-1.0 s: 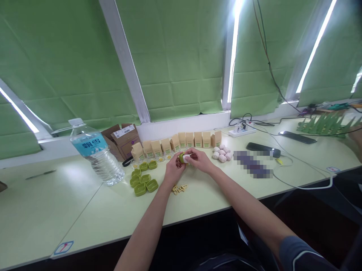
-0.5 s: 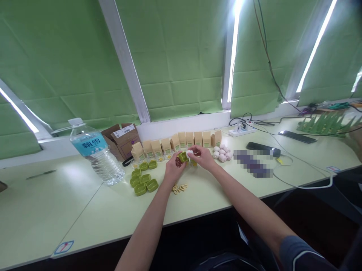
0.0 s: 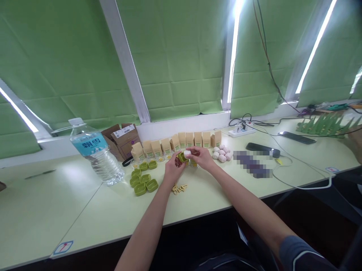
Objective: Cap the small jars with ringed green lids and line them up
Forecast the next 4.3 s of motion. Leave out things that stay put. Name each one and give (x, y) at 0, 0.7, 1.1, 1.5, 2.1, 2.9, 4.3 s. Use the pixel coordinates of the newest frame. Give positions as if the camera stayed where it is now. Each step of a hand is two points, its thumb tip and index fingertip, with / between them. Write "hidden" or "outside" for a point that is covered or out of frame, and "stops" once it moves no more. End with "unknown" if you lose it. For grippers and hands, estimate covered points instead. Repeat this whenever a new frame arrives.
left hand: (185, 162)/(182, 153) (186, 162)/(182, 153) (185, 163)/(183, 153) (185, 162)/(183, 152) (180, 156)/(183, 153) stops

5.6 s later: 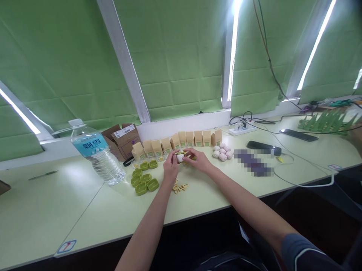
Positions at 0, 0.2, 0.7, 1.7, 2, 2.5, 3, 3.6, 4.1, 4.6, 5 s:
small white rounded jar: (180, 157) (180, 158) (183, 157) (186, 157) (191, 170) (191, 170) (191, 170) (191, 170) (191, 170) (192, 169) (196, 152)
green plastic lid: (176, 158) (176, 158) (177, 157) (176, 158) (193, 185) (242, 263) (255, 260) (267, 262) (188, 147) (184, 157) (184, 156)
green plastic lid: (189, 157) (190, 156) (191, 156) (194, 157) (194, 157) (188, 160) (195, 153) (198, 154) (193, 157) hidden hidden
left hand: (176, 154)/(180, 151) (176, 154)/(180, 151) (181, 155)/(181, 151) (182, 155)/(180, 150) (178, 157)/(177, 154) (197, 190)/(200, 187) (243, 263)/(251, 269) (257, 262)/(254, 263) (187, 154)/(189, 158) (182, 159)/(183, 164) (180, 158)/(182, 164)
right hand: (183, 159)/(182, 151) (183, 160)/(182, 153) (186, 157)/(185, 153) (185, 158)/(185, 153) (188, 155)/(189, 155) (185, 161)/(184, 162) (190, 153)/(189, 154) (191, 152)/(190, 153) (188, 161)/(190, 163) (188, 172)/(190, 170) (193, 150)/(193, 153)

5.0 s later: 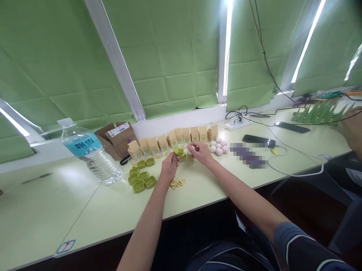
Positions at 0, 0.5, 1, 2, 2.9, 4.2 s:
small white rounded jar: (192, 148) (185, 148) (183, 150) (182, 153) stops
left hand: (176, 155)/(179, 161) (177, 155)/(179, 162) (175, 154)/(176, 155) (173, 153)/(172, 154) (177, 154)/(175, 149) (178, 154)/(178, 152)
right hand: (188, 146)/(189, 149) (187, 146)/(184, 145) (184, 151)/(182, 148) (183, 152)/(182, 149) (181, 153)/(182, 151) (181, 156)/(177, 150)

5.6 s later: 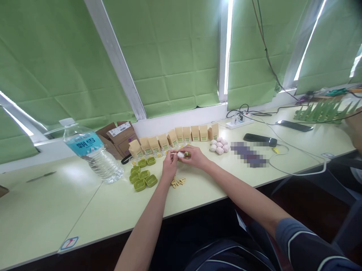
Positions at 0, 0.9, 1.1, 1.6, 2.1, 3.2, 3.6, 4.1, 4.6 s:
small white rounded jar: (180, 155) (182, 151) (180, 151) (176, 150) (182, 151) (184, 157) (184, 154) (191, 149) (188, 150)
green plastic lid: (175, 156) (177, 155) (177, 155) (174, 154) (178, 154) (179, 155) (180, 153) (187, 147) (184, 147)
green plastic lid: (187, 154) (190, 152) (186, 152) (182, 153) (189, 154) (188, 158) (188, 155) (191, 146) (189, 147)
small yellow ring: (135, 163) (135, 163) (135, 163) (135, 163) (135, 163) (138, 151) (139, 147) (179, 151) (180, 152)
left hand: (177, 153)/(177, 153) (185, 158)/(180, 149) (183, 157)/(178, 149) (180, 155)/(174, 147) (183, 159)/(179, 148) (137, 162)/(136, 161) (143, 149)/(142, 150) (183, 153)/(182, 153) (188, 160)/(182, 152)
right hand: (180, 159)/(177, 153) (181, 152)/(180, 147) (185, 149)/(180, 147) (184, 151)/(179, 151) (181, 156)/(180, 149) (180, 162)/(177, 154) (180, 159)/(179, 152) (186, 148)/(186, 146) (184, 149)/(183, 140)

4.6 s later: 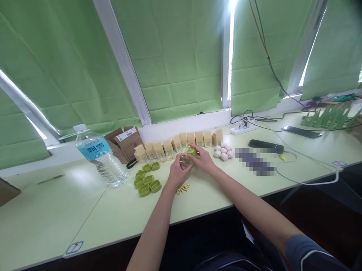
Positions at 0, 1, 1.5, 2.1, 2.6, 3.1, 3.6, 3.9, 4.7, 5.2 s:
small white rounded jar: (193, 155) (186, 157) (185, 155) (185, 156) (185, 160) (185, 165) (183, 164) hidden hidden hidden
green plastic lid: (189, 153) (184, 157) (184, 159) (184, 160) (182, 159) (184, 160) (183, 160) (182, 159) (180, 162) (182, 163)
green plastic lid: (193, 152) (194, 156) (193, 157) (191, 157) (189, 159) (192, 161) (191, 161) (189, 158) (186, 158) (186, 163)
left hand: (193, 165)/(186, 157) (192, 163)/(186, 153) (189, 162)/(185, 153) (189, 162)/(185, 154) (182, 158)/(180, 157) (182, 158)/(182, 163) (179, 157)/(181, 163) (179, 156)/(177, 156) (183, 162)/(179, 162) (184, 162)/(184, 162)
right hand: (189, 155)/(188, 145) (189, 156)/(185, 155) (188, 157)/(184, 156) (190, 154)/(186, 155) (183, 170)/(184, 157) (185, 171)/(186, 162) (184, 170)/(183, 160) (185, 164)/(183, 154) (192, 159)/(188, 155) (190, 163)/(187, 166)

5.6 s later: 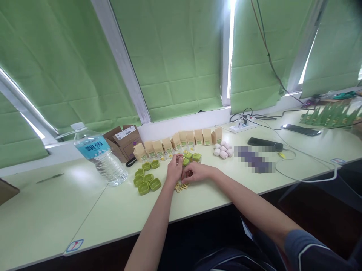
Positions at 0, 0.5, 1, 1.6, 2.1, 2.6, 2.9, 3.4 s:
green plastic lid: (155, 184) (155, 184) (155, 184) (158, 181) (180, 158) (179, 160) (182, 159) (183, 159)
small yellow pin: (183, 183) (184, 173) (184, 170) (182, 169) (185, 155) (183, 160) (185, 157) (186, 157)
left hand: (181, 158)/(183, 157) (178, 158)/(179, 157) (176, 157)/(178, 157) (158, 185)/(163, 174) (182, 158)/(178, 146) (183, 162)/(181, 154) (186, 163)/(184, 153) (184, 163)/(184, 153)
right hand: (184, 185)/(184, 182) (185, 175)/(186, 176) (185, 173)/(186, 172) (182, 170)/(184, 172) (186, 157)/(183, 154) (183, 164)/(183, 160) (185, 160)/(184, 157) (185, 158)/(185, 156)

